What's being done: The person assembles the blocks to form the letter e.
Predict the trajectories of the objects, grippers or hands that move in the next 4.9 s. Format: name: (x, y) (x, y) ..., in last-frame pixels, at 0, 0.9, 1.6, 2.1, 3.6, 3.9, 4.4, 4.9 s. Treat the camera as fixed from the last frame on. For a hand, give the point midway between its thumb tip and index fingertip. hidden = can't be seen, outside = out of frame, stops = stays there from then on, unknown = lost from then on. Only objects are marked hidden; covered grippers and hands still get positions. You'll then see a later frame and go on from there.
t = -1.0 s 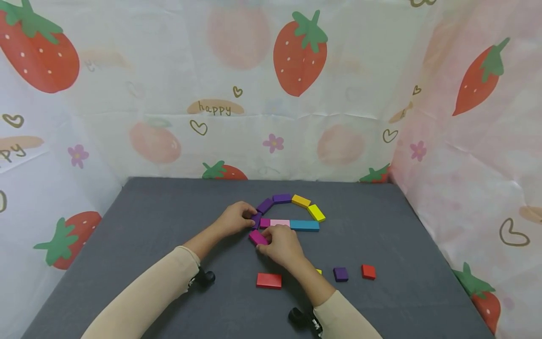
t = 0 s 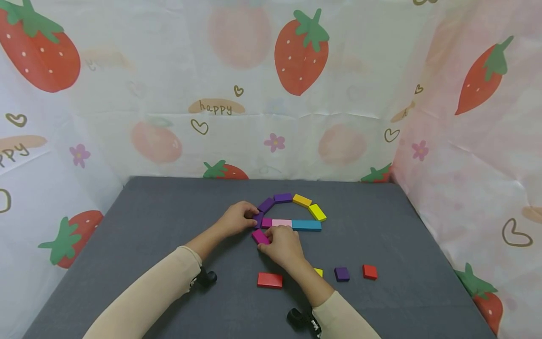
long red block: (270, 281) (270, 281) (270, 281) (270, 281) (268, 280) (268, 279) (268, 275) (272, 261)
left hand: (255, 214) (255, 215) (255, 229) (258, 234) stops
right hand: (257, 237) (256, 237) (259, 238) (261, 242) (259, 272) (260, 274) (261, 269) (265, 255)

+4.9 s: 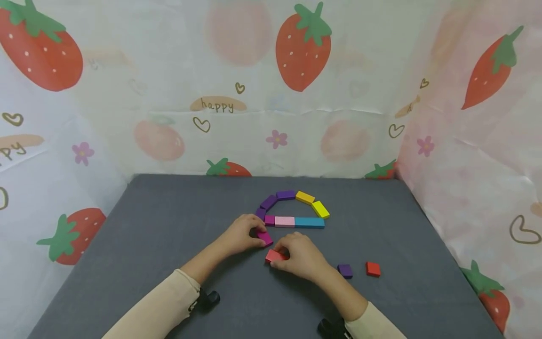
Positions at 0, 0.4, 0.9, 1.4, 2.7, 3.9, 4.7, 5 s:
left hand: (262, 233) (262, 233) (262, 233) (263, 233) (262, 234) (278, 248) stops
right hand: (268, 253) (270, 247) (270, 246) (270, 247) (270, 244) (294, 251) (300, 266) (300, 265)

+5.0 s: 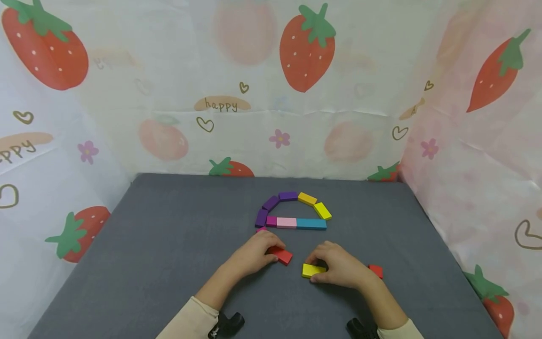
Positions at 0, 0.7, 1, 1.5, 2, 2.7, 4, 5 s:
yellow rectangular block: (313, 271) (307, 265) stops
left hand: (277, 247) (277, 247) (277, 246) (277, 247) (277, 247) (276, 247) (282, 251) (296, 255)
right hand: (301, 266) (296, 260) (292, 258) (292, 257) (291, 257) (290, 257) (291, 257) (311, 250)

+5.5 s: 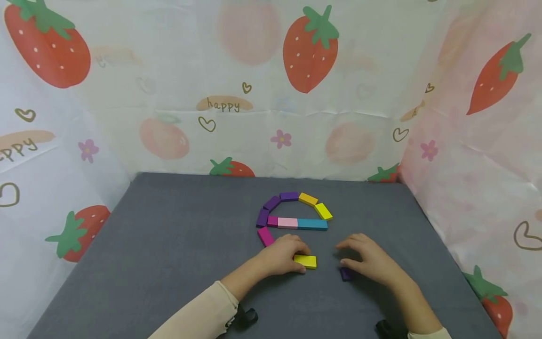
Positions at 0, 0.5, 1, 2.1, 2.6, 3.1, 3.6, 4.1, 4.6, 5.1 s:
small purple square block: (346, 274) (346, 274) (347, 273) (340, 267) (330, 263) (323, 262) stops
right hand: (329, 249) (338, 255) (336, 263) (330, 261) (319, 257) (313, 257) stops

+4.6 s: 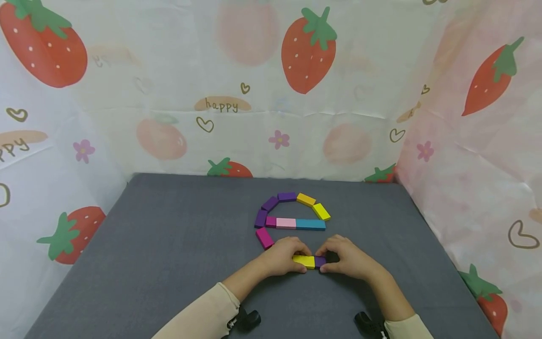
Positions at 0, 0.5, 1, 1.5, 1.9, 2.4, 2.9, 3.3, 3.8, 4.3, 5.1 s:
small red square block: hidden hidden hidden (373, 273) (373, 273) (374, 270) (372, 270) (365, 264) (352, 261) (340, 259) (333, 263)
right hand: (309, 257) (312, 254) (332, 250) (351, 254) (358, 260) (359, 264) (358, 263) (351, 258) (339, 253) (328, 253) (319, 256)

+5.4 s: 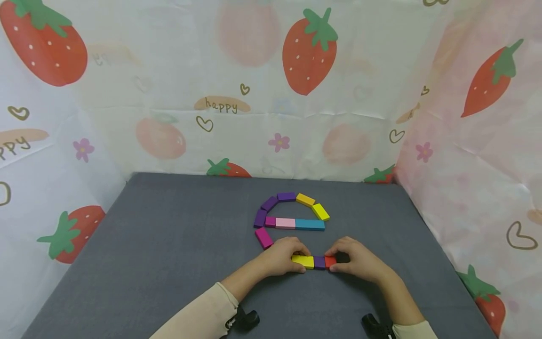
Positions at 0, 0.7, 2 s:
right hand: (317, 256) (317, 256) (330, 247)

